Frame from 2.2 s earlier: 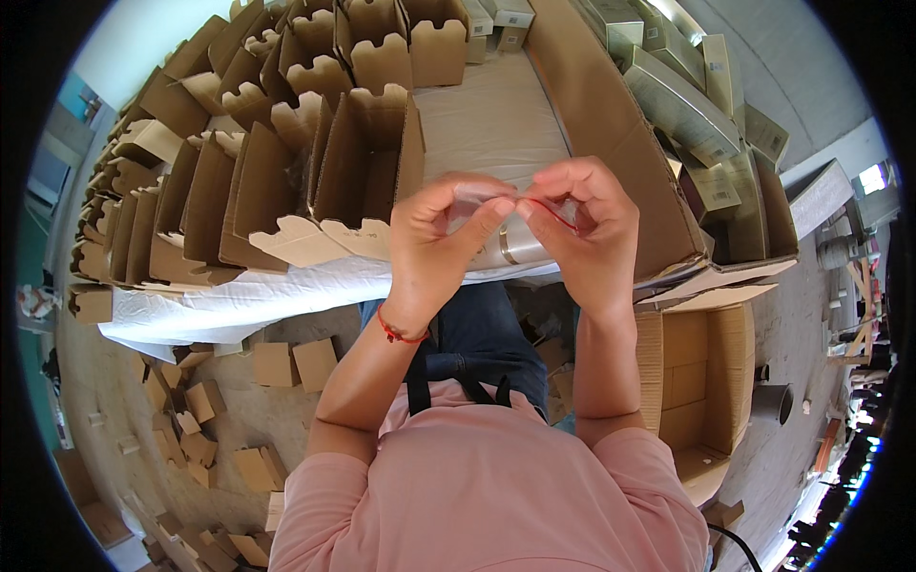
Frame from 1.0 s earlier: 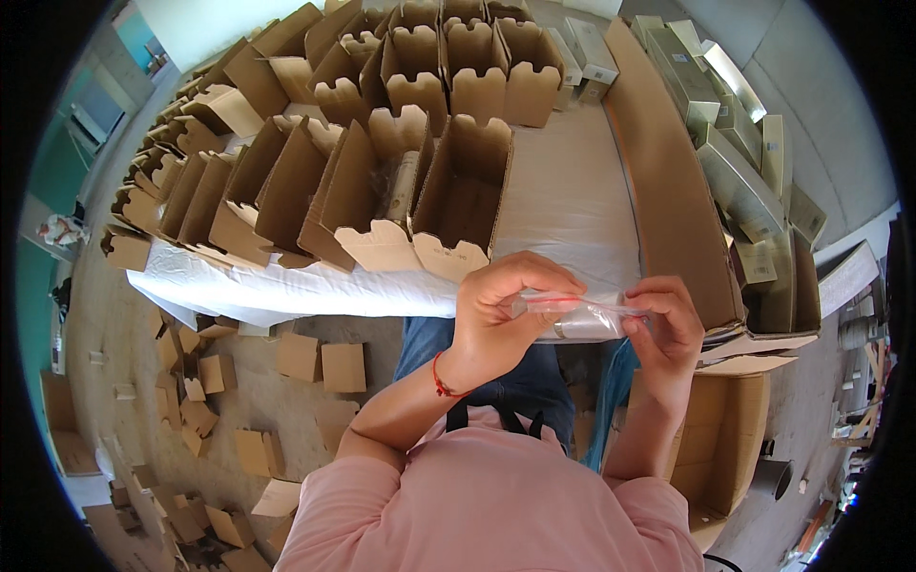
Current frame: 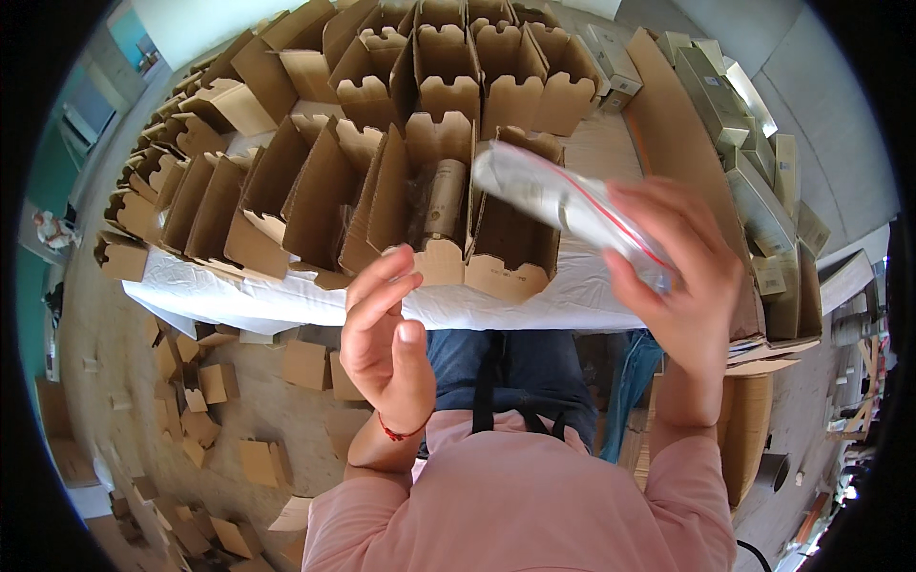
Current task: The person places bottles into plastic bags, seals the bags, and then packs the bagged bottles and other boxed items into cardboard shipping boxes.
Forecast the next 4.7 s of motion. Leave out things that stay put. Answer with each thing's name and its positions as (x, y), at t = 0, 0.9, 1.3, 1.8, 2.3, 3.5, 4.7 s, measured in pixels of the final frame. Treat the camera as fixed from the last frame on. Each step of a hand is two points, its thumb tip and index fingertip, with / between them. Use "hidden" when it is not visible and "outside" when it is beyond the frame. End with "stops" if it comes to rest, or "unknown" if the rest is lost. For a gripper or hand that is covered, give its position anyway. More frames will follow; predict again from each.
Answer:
white bottle in zip bag: (565, 204) (514, 214) stops
left hand: (407, 323)/(404, 276) (431, 328)/(443, 320) (525, 320)/(544, 294) (525, 314)/(535, 302) (538, 279)/(543, 272) (595, 195)/(593, 188) (691, 14)/(693, 36)
right hand: (619, 250)/(622, 205) (546, 246)/(551, 230) (727, 317)/(734, 306) (749, 305)/(744, 301) (744, 285)/(743, 280) (693, 174)/(695, 183) (740, 83)/(736, 70)

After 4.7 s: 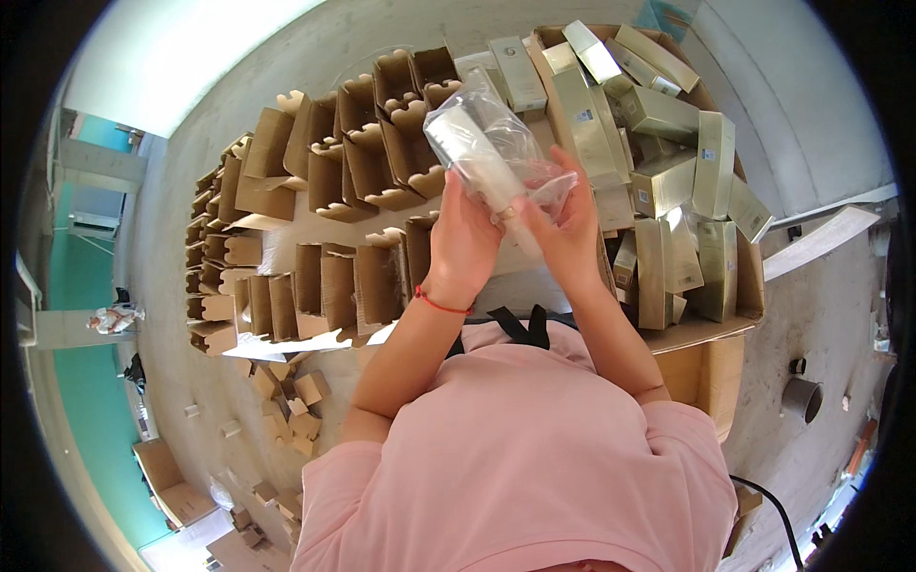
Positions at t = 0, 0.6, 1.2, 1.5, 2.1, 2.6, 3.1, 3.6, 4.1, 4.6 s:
white bottle in zip bag: (491, 164) (467, 194) (476, 186) (465, 199) (455, 193) (449, 198) (451, 245) (472, 270) (459, 247) (463, 223)
left hand: (463, 171)/(492, 156) (436, 176)/(461, 161) (494, 213)/(496, 177) (475, 214)/(476, 177) (481, 214)/(466, 178) (475, 220)/(449, 165) (486, 224)/(480, 197) (480, 226)/(485, 192) (456, 278)/(474, 254) (421, 210)/(445, 171)
right hand: (533, 196)/(545, 164) (509, 192)/(503, 166) (530, 143)/(523, 137) (518, 146)/(493, 113) (523, 160)/(521, 137) (505, 168)/(508, 164) (499, 182)/(471, 159) (475, 180)/(472, 173) (515, 186)/(507, 170) (501, 211)/(499, 197)

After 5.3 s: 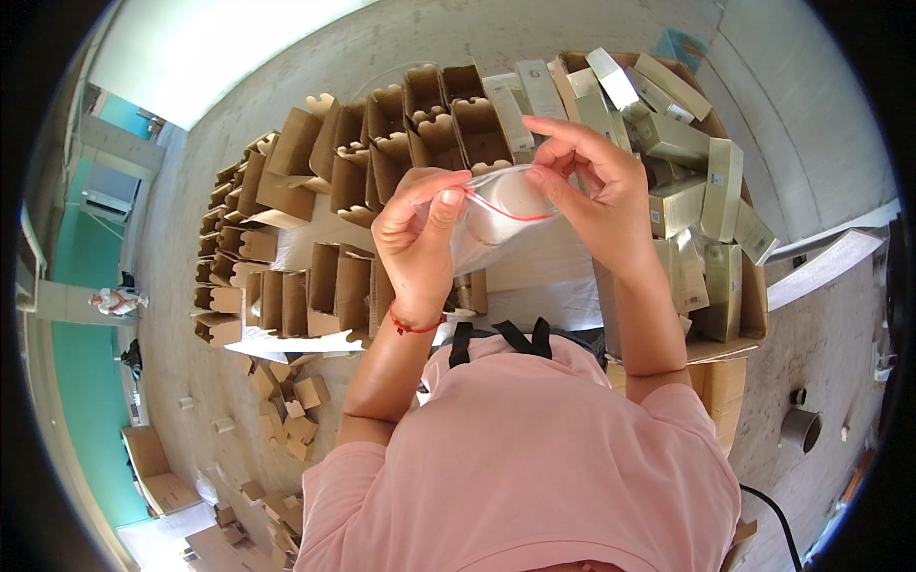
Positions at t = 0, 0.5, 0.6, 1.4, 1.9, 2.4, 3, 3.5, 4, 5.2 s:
white bottle in zip bag: (494, 217) (483, 237) (486, 234) (475, 250) (477, 250) (471, 244) (428, 283) (393, 311) (344, 175) (350, 198)
left hand: (455, 191)/(458, 176) (464, 200)/(460, 184) (463, 200)/(457, 185) (452, 205)/(449, 190) (458, 208)/(451, 194) (459, 217)/(453, 211) (423, 275)/(419, 274) (404, 303)/(397, 292) (338, 294)/(322, 281) (359, 291)/(358, 296)
right hand: (536, 180)/(533, 158) (501, 205)/(501, 196) (504, 204)/(505, 193) (490, 206)/(493, 198) (490, 199)/(497, 195) (481, 218)/(480, 201) (464, 274)/(460, 255) (426, 297)/(427, 292) (365, 169)/(372, 170) (378, 230)/(378, 232)

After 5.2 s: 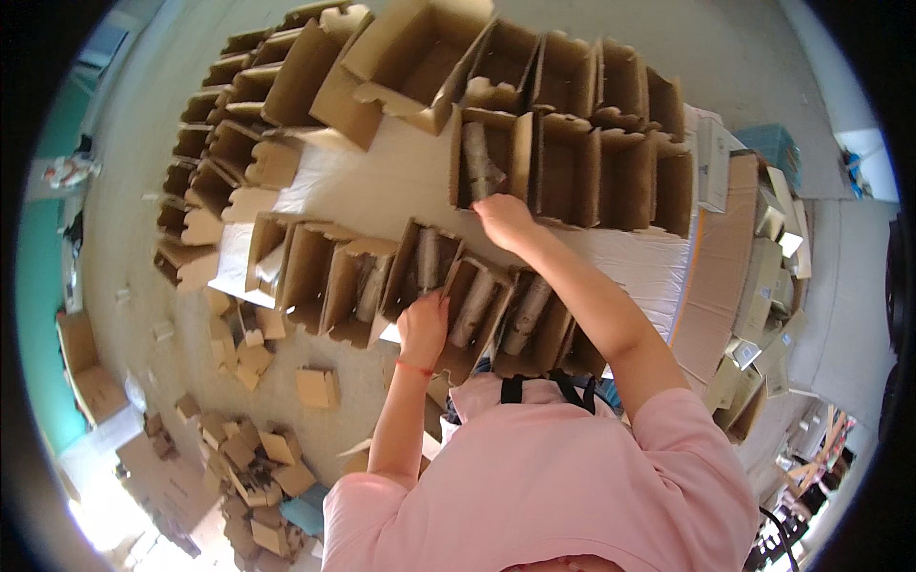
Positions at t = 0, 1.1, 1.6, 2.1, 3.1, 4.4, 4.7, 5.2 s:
pair of large empty cardboard boxes: (369, 64) (369, 64) (384, 63) (251, 68) (707, 342) (761, 396) (770, 382) (774, 377)
left hand: (449, 300)/(441, 302) (355, 168)/(334, 171) (375, 74)/(357, 76) (215, 87)/(198, 100) (705, 402)/(686, 397) (763, 446)/(786, 419) (754, 416)/(764, 409) (724, 427)/(743, 415)
right hand: (487, 219)/(482, 217) (573, 276)/(569, 255) (612, 306)/(612, 286) (612, 336)/(643, 310) (749, 347)/(751, 320) (758, 462)/(759, 444) (739, 447)/(744, 430) (745, 457)/(759, 447)

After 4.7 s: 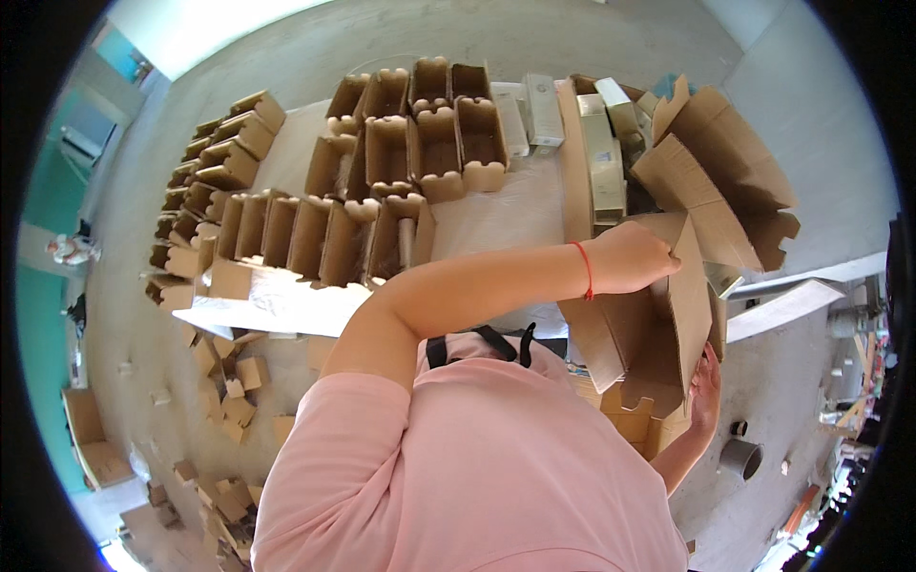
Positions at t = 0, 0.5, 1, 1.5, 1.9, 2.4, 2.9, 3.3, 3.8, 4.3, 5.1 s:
pair of cardboard boxes with bottles: (293, 233) (293, 233) (293, 233) (293, 233) (279, 237) (274, 143) (298, 114) stops
three empty cardboard boxes: (388, 93) (388, 93) (388, 93) (388, 93) (388, 93) (388, 93) (388, 93) (388, 93) (376, 83) (500, 145) (493, 226)
left hand: (650, 276)/(667, 267) (589, 292)/(604, 264) (248, 255)/(233, 248) (249, 249)/(244, 249) (280, 238)/(276, 248) (274, 141)/(271, 151) (300, 111)/(292, 111) (372, 115)/(361, 116) (355, 96)/(349, 108) (436, 189)/(426, 189) (461, 274)/(451, 279)
right hand: (703, 360)/(706, 341) (720, 369)/(737, 352) (580, 229)/(591, 199) (432, 245)/(425, 224) (401, 238)/(395, 220) (404, 219)/(400, 204) (422, 218)/(421, 205) (423, 101)/(430, 90) (396, 80)/(406, 85) (535, 154)/(552, 160) (516, 241)/(531, 253)

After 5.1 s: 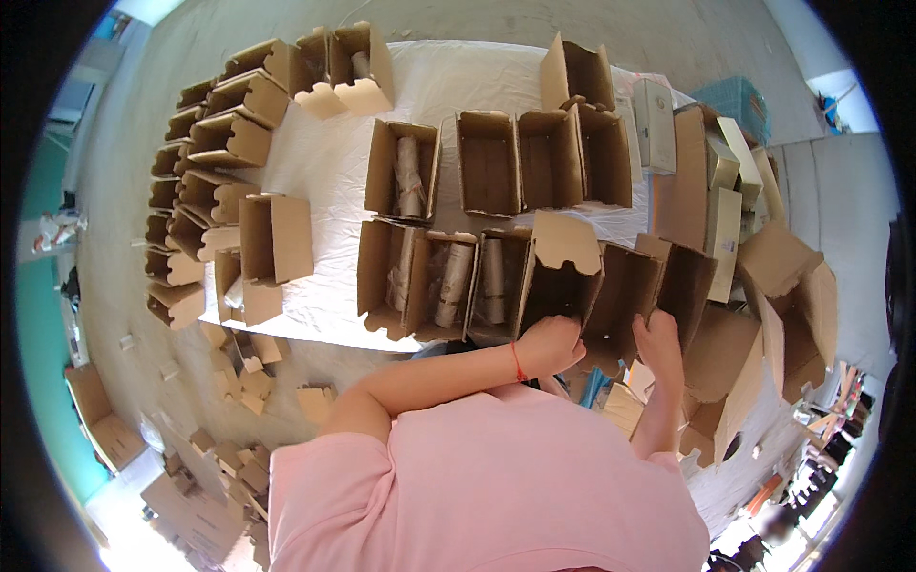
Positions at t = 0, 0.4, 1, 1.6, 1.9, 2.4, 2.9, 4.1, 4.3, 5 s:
white bottle in zip bag: (494, 282) (494, 282) (494, 282) (494, 282) (494, 282) (494, 282) (494, 282) (494, 282) (494, 261) hidden
white bottle in zip bag: (409, 177) (409, 177) (409, 177) (402, 159) (410, 48) (407, 67) stops
three empty cardboard boxes: (618, 293) (605, 289) (597, 292) stops
small cardboard box: (402, 172) (402, 172) (402, 172) (387, 153) (417, 41) (411, 65) stops
small cardboard box with bottle: (386, 275) (386, 275) (393, 270) (402, 280) (402, 283) (340, 198) (496, 46) (457, 68) stops
small empty cardboard box: (577, 74) (577, 74) (577, 74) (577, 74) (577, 74) (577, 74) (582, 81) (333, 224) (347, 231) (372, 230)
pair of cardboard boxes with bottles: (469, 286) (469, 286) (469, 286) (469, 286) (469, 286) (469, 286) (469, 286) (469, 286) (472, 284) (537, 25)
left hand: (582, 344)/(566, 340) (577, 330)/(562, 328) (375, 244)/(359, 225) (379, 288)/(377, 281) (371, 299)/(371, 302) (314, 216)/(321, 225) (466, 59)/(460, 65) (308, 245)/(305, 248) (328, 251)/(324, 254) (337, 244)/(340, 249)
right hand: (638, 316)/(645, 325) (618, 305)/(623, 301) (484, 239)/(486, 214) (428, 157)/(435, 160) (469, 53)/(467, 56) (449, 74)/(454, 71) (611, 90)/(617, 81) (472, 287)/(494, 283) (466, 296)/(485, 297) (606, 18)/(599, 18)

